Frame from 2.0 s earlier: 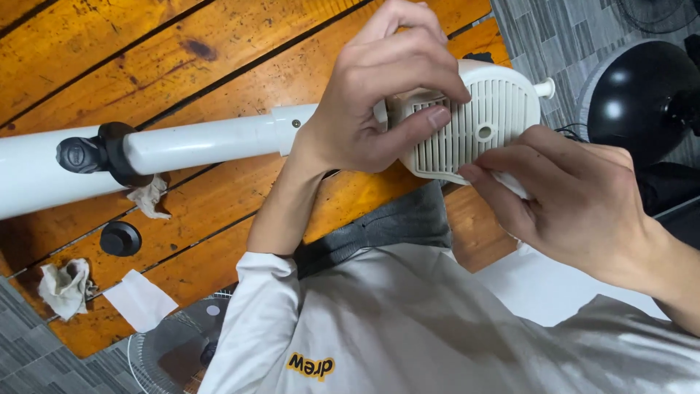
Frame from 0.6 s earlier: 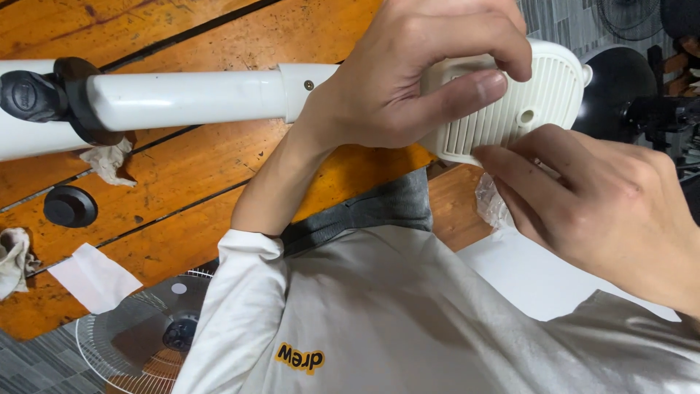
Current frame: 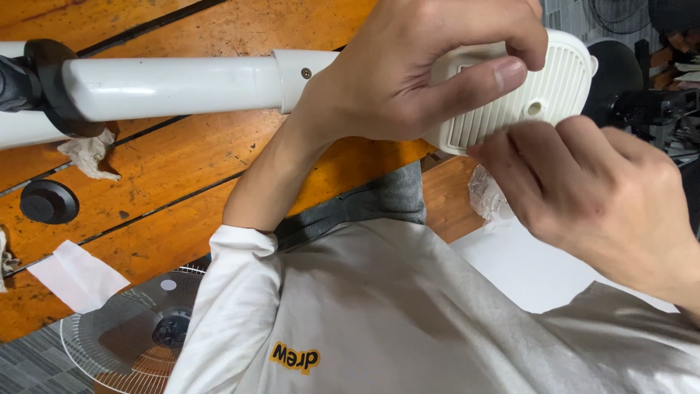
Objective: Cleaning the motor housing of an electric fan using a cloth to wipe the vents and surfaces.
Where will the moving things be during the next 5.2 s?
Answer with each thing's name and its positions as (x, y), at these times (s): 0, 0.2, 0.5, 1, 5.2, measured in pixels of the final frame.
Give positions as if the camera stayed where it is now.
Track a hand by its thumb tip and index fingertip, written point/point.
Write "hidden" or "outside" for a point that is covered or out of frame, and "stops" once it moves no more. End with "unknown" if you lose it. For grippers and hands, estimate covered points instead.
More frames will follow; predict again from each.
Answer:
white wiping cloth: (557, 165) (561, 166) (565, 166) hidden (605, 137)
left hand: (520, 72)/(524, 75) (523, 71)/(522, 78) (521, 124)/(516, 95) (507, 126)/(502, 110) (501, 91)/(521, 32)
right hand: (514, 124)/(510, 136) (515, 112)/(534, 132) (529, 131)/(541, 131) (510, 104)/(507, 111) (560, 128)/(566, 118)

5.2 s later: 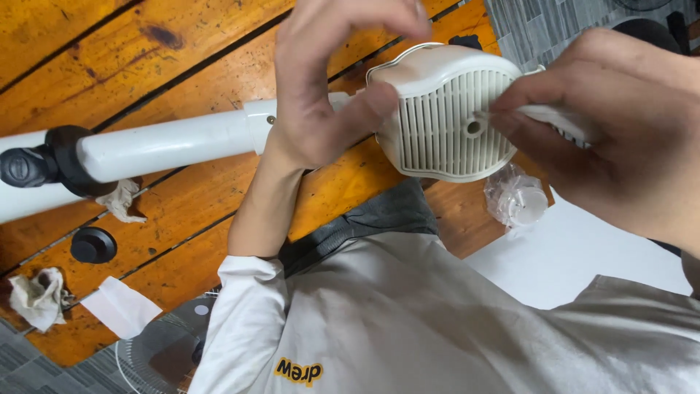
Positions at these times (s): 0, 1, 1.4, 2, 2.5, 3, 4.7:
white wiping cloth: (552, 120) (505, 105) (488, 100) (491, 127) (525, 103) (511, 121) (520, 112)
left hand: (402, 94)/(418, 35) (396, 96)/(428, 71) (392, 95)/(424, 71) (427, 96)/(427, 69) (445, 88)/(446, 83) (450, 111)/(432, 98) (371, 57)/(404, 38)
right hand: (508, 117)/(508, 106) (458, 69)/(483, 92) (461, 91)/(465, 80) (474, 101)/(461, 89) (485, 80)/(475, 67) (462, 90)/(482, 95) (483, 77)/(505, 87)

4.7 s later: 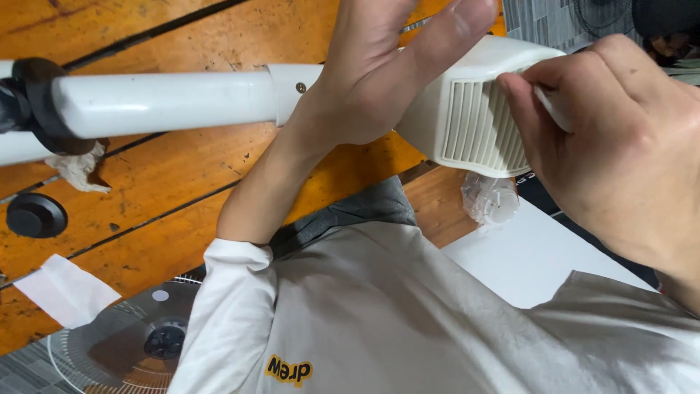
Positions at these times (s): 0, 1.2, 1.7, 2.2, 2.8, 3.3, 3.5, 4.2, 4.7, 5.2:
white wiping cloth: (552, 107) hidden hidden hidden hidden (539, 192) (579, 98) (580, 46) (507, 42) (494, 62)
left hand: (472, 16)/(497, 4) (474, 12)/(527, 7) (485, 27)/(515, 34) (469, 58)/(497, 48) (469, 62)/(503, 41) (473, 58)/(508, 47) (485, 57)/(512, 42) (482, 55)/(479, 60) (499, 73)/(496, 55) (493, 69)/(492, 33)
right hand: (519, 69)/(543, 81) (516, 87)/(514, 67) (520, 97)/(500, 70) (436, 160)/(491, 100) (428, 156)/(478, 94) (505, 179)/(491, 159) (519, 92)/(530, 81) (598, 59)/(606, 24) (491, 69)/(539, 29) (486, 41)/(515, 20)

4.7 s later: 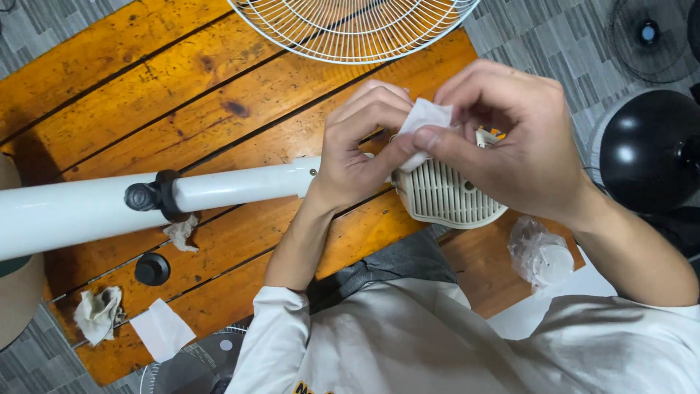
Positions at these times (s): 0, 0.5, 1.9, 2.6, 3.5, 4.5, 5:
white wiping cloth: (424, 126) (417, 139) (461, 153) (457, 137) (440, 137) (439, 134) (474, 147)
left hand: (425, 145)/(421, 134) (400, 145)/(417, 121) (416, 140)/(411, 139) (404, 118)/(394, 140) (430, 149)/(421, 135) (424, 144)/(413, 136) (420, 143)/(410, 133)
right hand: (421, 143)/(440, 116) (413, 127)/(424, 113) (470, 190)/(463, 118) (429, 137)/(442, 146) (453, 109)/(492, 153) (460, 106)/(491, 161) (451, 133)/(450, 128)

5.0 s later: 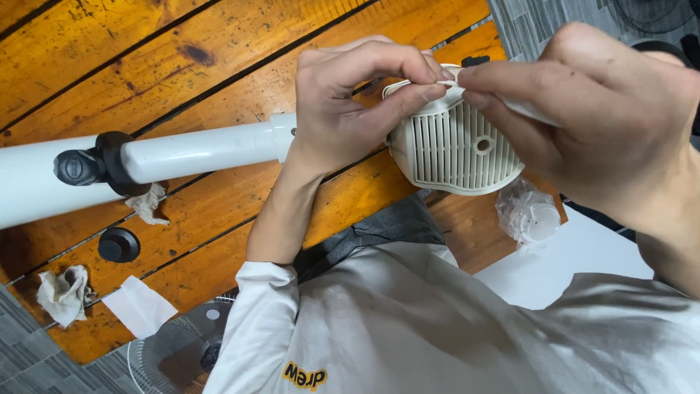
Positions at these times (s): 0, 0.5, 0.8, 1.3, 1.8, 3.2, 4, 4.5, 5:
white wiping cloth: (509, 102) (534, 125) (525, 211) (519, 214) (495, 210) (479, 208) (489, 189) (491, 181) (494, 172)
left hand: (441, 95)/(432, 83) (451, 120)/(440, 108) (439, 109)/(433, 88) (416, 98)/(421, 88) (403, 95)/(415, 90) (409, 95)/(418, 86) (423, 112)/(429, 101) (413, 121)/(427, 102) (407, 118)/(430, 104)
right hand: (477, 82)/(479, 76) (484, 102)/(497, 121) (483, 183)/(494, 188) (484, 180)/(493, 189) (479, 176)/(474, 171) (486, 188)/(459, 165) (468, 175)/(469, 160) (462, 180)/(461, 173) (464, 181)/(472, 145)

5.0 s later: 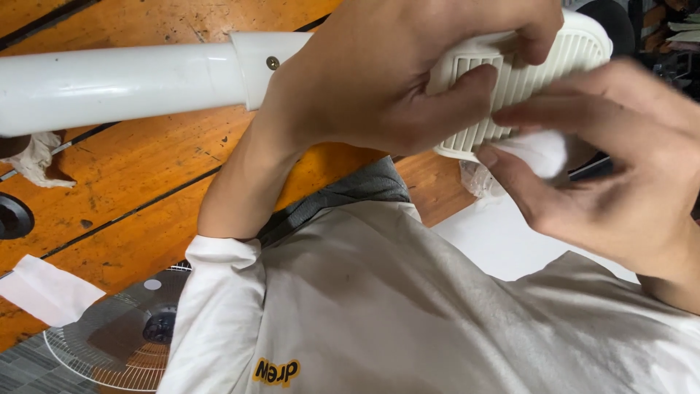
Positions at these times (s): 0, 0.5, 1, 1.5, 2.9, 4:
white wiping cloth: (534, 151) (551, 131) (544, 149) (550, 117) (570, 76) (601, 103)
left hand: (472, 81)/(526, 65) (473, 97)/(556, 20) (475, 95)/(556, 29) (483, 156)/(485, 44) (480, 138)/(492, 52) (475, 137)/(496, 41)
right hand: (493, 157)/(513, 115) (494, 137)/(529, 56) (488, 146)/(510, 63) (496, 111)/(520, 61) (534, 43)/(562, 48) (548, 92)/(574, 79)

